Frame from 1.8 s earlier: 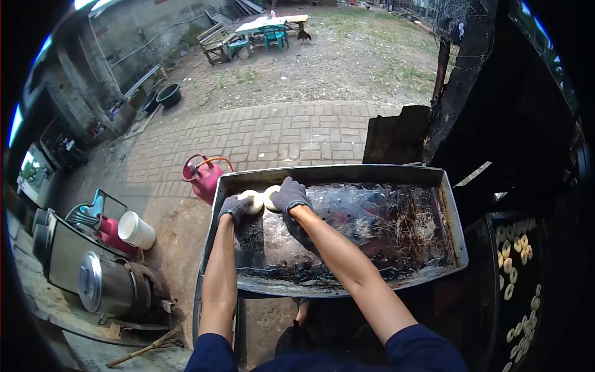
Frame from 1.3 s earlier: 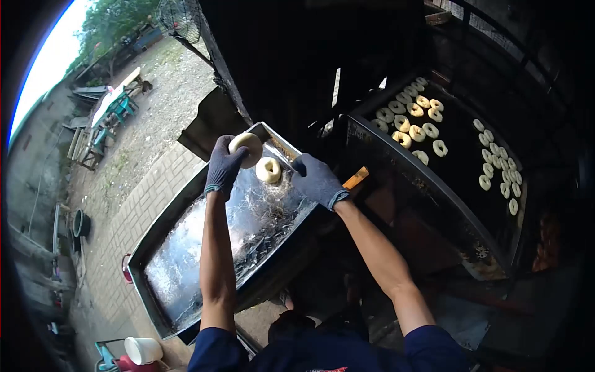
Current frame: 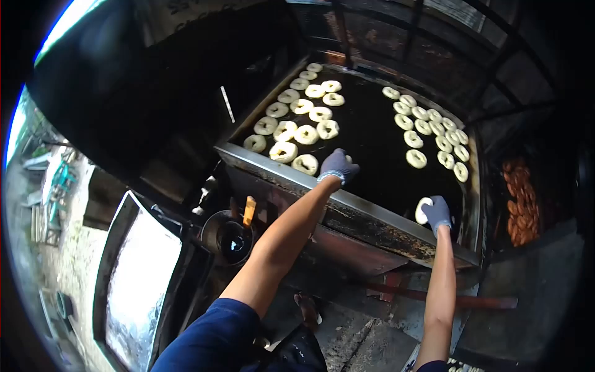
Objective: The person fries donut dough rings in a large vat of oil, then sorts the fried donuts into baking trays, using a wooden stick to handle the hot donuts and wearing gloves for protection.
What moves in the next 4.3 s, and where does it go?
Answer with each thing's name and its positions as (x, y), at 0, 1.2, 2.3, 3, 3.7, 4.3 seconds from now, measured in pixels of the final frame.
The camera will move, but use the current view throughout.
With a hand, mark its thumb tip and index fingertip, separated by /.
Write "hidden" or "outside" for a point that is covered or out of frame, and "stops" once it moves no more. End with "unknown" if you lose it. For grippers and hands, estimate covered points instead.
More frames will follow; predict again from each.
dark metal baking tray: (138, 284) outside outside outside stops
raw dough ring: hidden hidden hidden hidden (156, 261) (169, 244)
left hand: (355, 166)/(344, 158) outside outside outside outside (156, 282)/(160, 286)
right hand: (424, 205)/(430, 200) outside outside outside (217, 283)/(217, 271) (161, 248)/(166, 235)

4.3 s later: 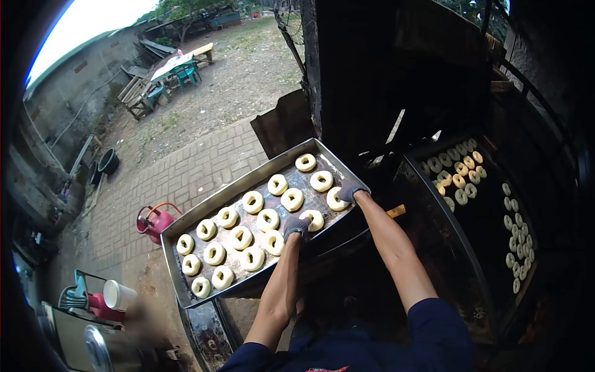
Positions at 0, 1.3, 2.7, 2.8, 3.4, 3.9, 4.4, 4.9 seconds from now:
raw dough ring: (305, 163) (311, 161) (469, 207) hidden hidden hidden hidden hidden
raw dough ring: (277, 184) (277, 184) (277, 184) (277, 187) (399, 179) (477, 222) hidden hidden
raw dough ring: (292, 199) (292, 199) (292, 199) (292, 199) (418, 202) (496, 267) hidden hidden
raw dough ring: (253, 202) (253, 202) (253, 202) (253, 202) hidden hidden (254, 203) (418, 188)
raw dough ring: (268, 219) (268, 219) (268, 219) (268, 219) (268, 219) (268, 219) (268, 219) (435, 209)
left hand: (308, 218)/(299, 223) (336, 156)/(324, 152) (372, 167)/(362, 155) (305, 172)/(294, 167) (404, 183)/(403, 172) (480, 224)/(476, 206) (254, 201)/(243, 197) (414, 195)/(412, 185)
right hand: (337, 197)/(341, 190) (468, 178)/(473, 170) (486, 205)/(493, 197) (435, 176)/(438, 166) (420, 208)/(427, 201) (497, 261)/(505, 261) (295, 207)/(296, 201) (435, 217)/(443, 212)

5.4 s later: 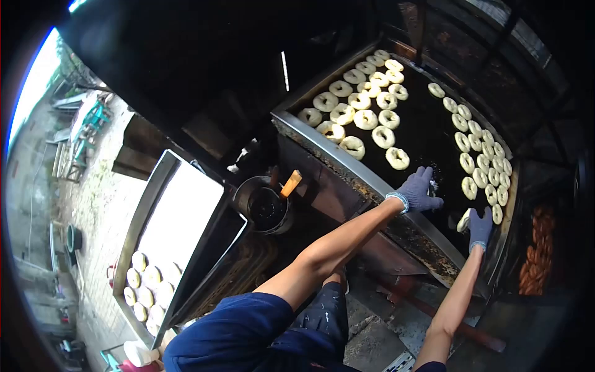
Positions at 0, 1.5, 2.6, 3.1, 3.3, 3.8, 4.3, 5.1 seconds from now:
raw dough ring: (171, 272) (474, 240) hidden hidden hidden hidden hidden hidden
raw dough ring: (152, 276) hidden (160, 246) hidden hidden hidden hidden hidden
raw dough ring: (164, 294) hidden (192, 239) (467, 234) (468, 221) hidden hidden hidden
raw dough ring: (134, 278) (134, 278) (134, 278) (134, 278) (134, 278) (134, 278) (161, 231) (461, 208)
raw dough ring: (145, 297) (145, 297) (145, 297) (145, 297) (145, 297) (128, 279) (150, 229) hidden
left hand: (436, 201)/(423, 170) (454, 216)/(450, 196) (177, 260)/(175, 250) (450, 208)/(441, 194) (427, 203)/(417, 170) (128, 277)/(124, 278) (161, 239)/(157, 230) (389, 137)/(366, 107)
right hand: (471, 209)/(482, 204) (476, 232)/(480, 233) (201, 246)/(203, 230) (466, 226)/(470, 225) (477, 197)/(486, 194) (136, 249)/(136, 240) (174, 237)/(178, 222) (470, 187)/(480, 181)

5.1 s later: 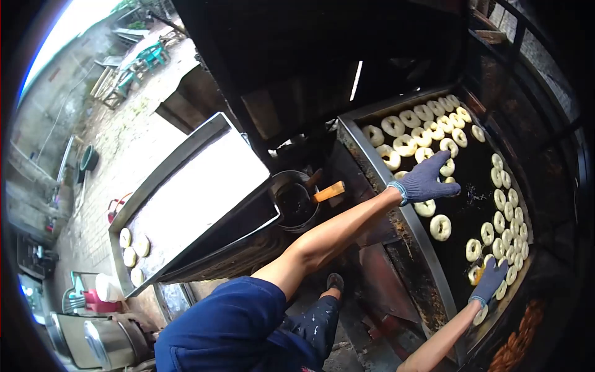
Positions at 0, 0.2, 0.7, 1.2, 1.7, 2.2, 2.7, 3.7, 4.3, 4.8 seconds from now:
worn metal baking tray: (191, 200) (191, 200) (191, 200) (191, 200) (191, 200) (191, 200) (191, 200) (191, 200) (173, 233) (152, 316)
raw dough ring: (141, 245) (141, 245) (139, 248) (436, 252) (475, 275) hidden hidden hidden hidden hidden
raw dough ring: (125, 238) (125, 238) (125, 238) (125, 238) (125, 238) (125, 238) (122, 233) (473, 280) hidden hidden
raw dough ring: (129, 257) (129, 257) (129, 257) (129, 257) (129, 257) (125, 255) (126, 246) (455, 204) hidden hidden
raw dough ring: (137, 276) (137, 276) (136, 277) (401, 213) (457, 202) hidden hidden hidden hidden hidden
left hand: (451, 189)/(438, 151) (205, 179)/(193, 162) (139, 278)/(137, 276) (395, 221)/(400, 199) (460, 201)/(455, 176) (125, 244)/(120, 250) (131, 248)/(130, 246) (449, 212)/(437, 180) (143, 304)/(149, 302) outside
right hand: (491, 258)/(501, 256) (417, 195)/(430, 180) (137, 245)/(141, 240) (432, 254)/(444, 248) (481, 264)/(491, 264) (153, 196)/(156, 187) (121, 233)/(125, 224) (480, 278)/(487, 276) (190, 253)/(190, 257) (142, 331)/(144, 326)

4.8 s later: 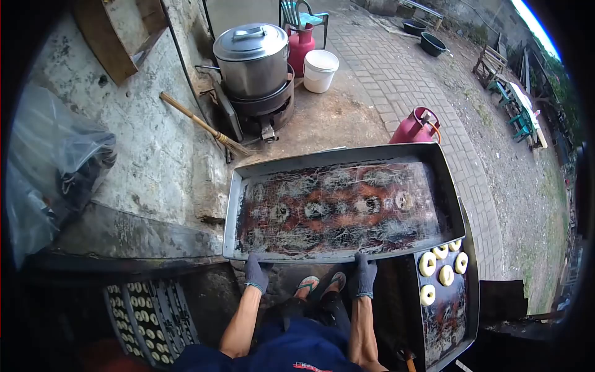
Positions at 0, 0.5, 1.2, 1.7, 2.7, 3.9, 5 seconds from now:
worn metal baking tray: (339, 205) (300, 190) (291, 187) stops
raw dough ring: (428, 295) (428, 295) (428, 295) (428, 295) outside hidden hidden
raw dough ring: (446, 275) (446, 275) (446, 275) (446, 275) outside hidden hidden
raw dough ring: (461, 263) (461, 263) (461, 263) (461, 263) hidden (463, 274) outside
raw dough ring: (428, 264) (428, 264) (428, 264) (428, 264) hidden (444, 271) outside
left hand: (257, 255)/(261, 252) (262, 210)/(259, 212) (281, 230)/(276, 231) (403, 227)/(403, 215) outside (461, 273)/(464, 268) outside
right hand: (358, 254)/(360, 250) (318, 193)/(316, 198) (318, 211)/(315, 215) (403, 353)/(405, 354) outside (447, 274)/(448, 275) outside

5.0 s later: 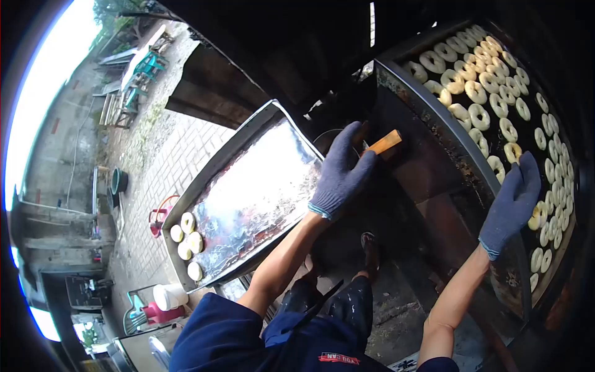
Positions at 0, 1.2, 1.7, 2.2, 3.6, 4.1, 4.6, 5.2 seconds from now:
raw dough ring: (195, 242) (524, 207) hidden hidden hidden hidden hidden hidden
raw dough ring: (195, 271) (505, 158) (505, 134) hidden hidden hidden hidden hidden
raw dough ring: (185, 250) (185, 250) (185, 250) (188, 252) (513, 146) hidden hidden hidden
raw dough ring: (177, 233) (177, 233) (177, 233) (177, 233) (177, 233) (181, 232) (291, 205) (532, 193)
left hand: (371, 158)/(353, 128) (502, 160)/(495, 144) (481, 130)/(461, 89) (183, 251)/(178, 257) (423, 124)/(409, 90) (179, 229)/(182, 238) (286, 212)/(286, 193) (222, 268)/(235, 258)
right hand: (517, 168)/(526, 156) (526, 208)/(532, 205) (540, 173)/(553, 172) (186, 217)/(189, 207) (542, 204)/(551, 194) (232, 218)/(225, 207) (291, 219)/(302, 189) (528, 187)/(536, 185)

